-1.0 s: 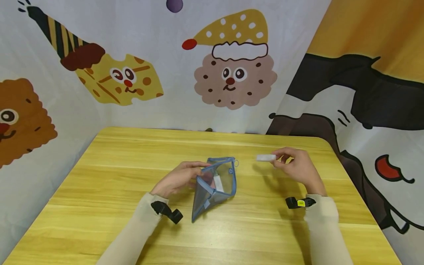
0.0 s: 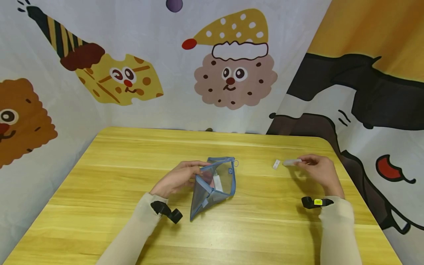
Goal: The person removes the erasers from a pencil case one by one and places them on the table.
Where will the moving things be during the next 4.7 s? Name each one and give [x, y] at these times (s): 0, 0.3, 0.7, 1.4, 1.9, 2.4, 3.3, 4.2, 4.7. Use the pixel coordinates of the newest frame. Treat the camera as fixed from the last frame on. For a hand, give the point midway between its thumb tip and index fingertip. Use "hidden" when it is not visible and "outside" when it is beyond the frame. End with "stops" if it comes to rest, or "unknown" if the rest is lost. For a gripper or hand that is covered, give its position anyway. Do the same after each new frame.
long white eraser: [292, 162] [289, 167] stops
right hand: [299, 162] [295, 174] [293, 177] [288, 166] [282, 165] [280, 165] [245, 171] [224, 180] [226, 182]

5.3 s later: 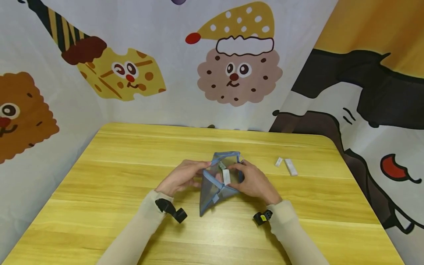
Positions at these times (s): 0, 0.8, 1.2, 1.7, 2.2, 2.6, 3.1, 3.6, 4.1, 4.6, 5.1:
thick white eraser: [226, 177] [228, 176] [228, 178] [229, 178] [231, 172] [237, 168] [252, 161] [263, 163] [278, 169] [281, 175] [280, 175]
right hand: [229, 178] [230, 179] [230, 180] [230, 180] [233, 174] [237, 169] [252, 163] [264, 165] [280, 170] [283, 176] [282, 177]

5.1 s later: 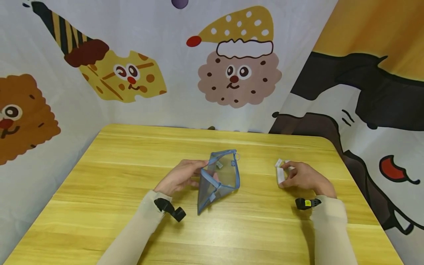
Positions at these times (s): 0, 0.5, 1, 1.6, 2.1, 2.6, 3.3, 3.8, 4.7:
right hand: [282, 178] [281, 167] [265, 163] [250, 168] [246, 169] [238, 172] [228, 179] [225, 183] [226, 182]

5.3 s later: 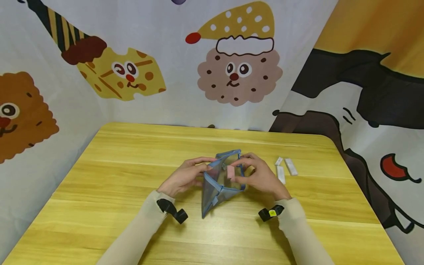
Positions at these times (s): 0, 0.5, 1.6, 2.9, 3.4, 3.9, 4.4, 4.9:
pink eraser: [231, 172] [249, 162] [266, 167] stops
right hand: [233, 174] [252, 164] [268, 166] [265, 163] [263, 160] [249, 164] [240, 169] [237, 170]

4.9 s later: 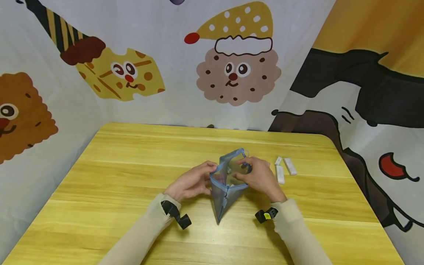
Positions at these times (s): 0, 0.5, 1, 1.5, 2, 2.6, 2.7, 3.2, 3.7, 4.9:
blue mesh pencil case: [227, 184] [227, 187] [228, 187] [226, 184] [224, 178] [219, 174] [218, 172] [218, 172] [219, 173] [222, 175]
small pale green eraser: [229, 170] [231, 171] [231, 171] [232, 171] [234, 167] [243, 157] [246, 154] [259, 152] [266, 155] [265, 156]
left hand: [217, 168] [218, 169] [219, 169] [217, 166] [215, 164] [210, 160] [208, 159] [208, 159] [209, 159] [213, 166]
right hand: [236, 170] [230, 173] [232, 172] [235, 172] [239, 169] [251, 159] [253, 156] [265, 153] [272, 155] [268, 150]

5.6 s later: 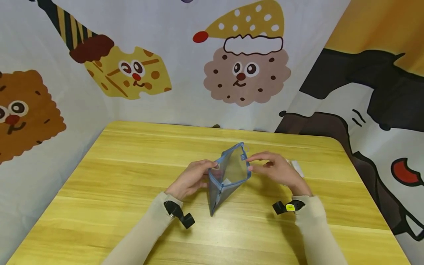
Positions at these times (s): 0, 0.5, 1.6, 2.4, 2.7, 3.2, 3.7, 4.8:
blue mesh pencil case: [227, 176] [227, 177] [225, 179] [226, 180] [226, 179] [225, 175] [222, 173] [213, 166]
thin white eraser: [227, 182] [227, 182] [227, 182] [229, 181] [230, 177] [235, 163] [255, 148] [258, 161]
left hand: [219, 167] [218, 165] [217, 165] [217, 166] [217, 166] [217, 165] [214, 162] [205, 154]
right hand: [250, 165] [239, 175] [233, 181] [234, 183] [233, 176] [242, 163] [263, 148] [264, 165]

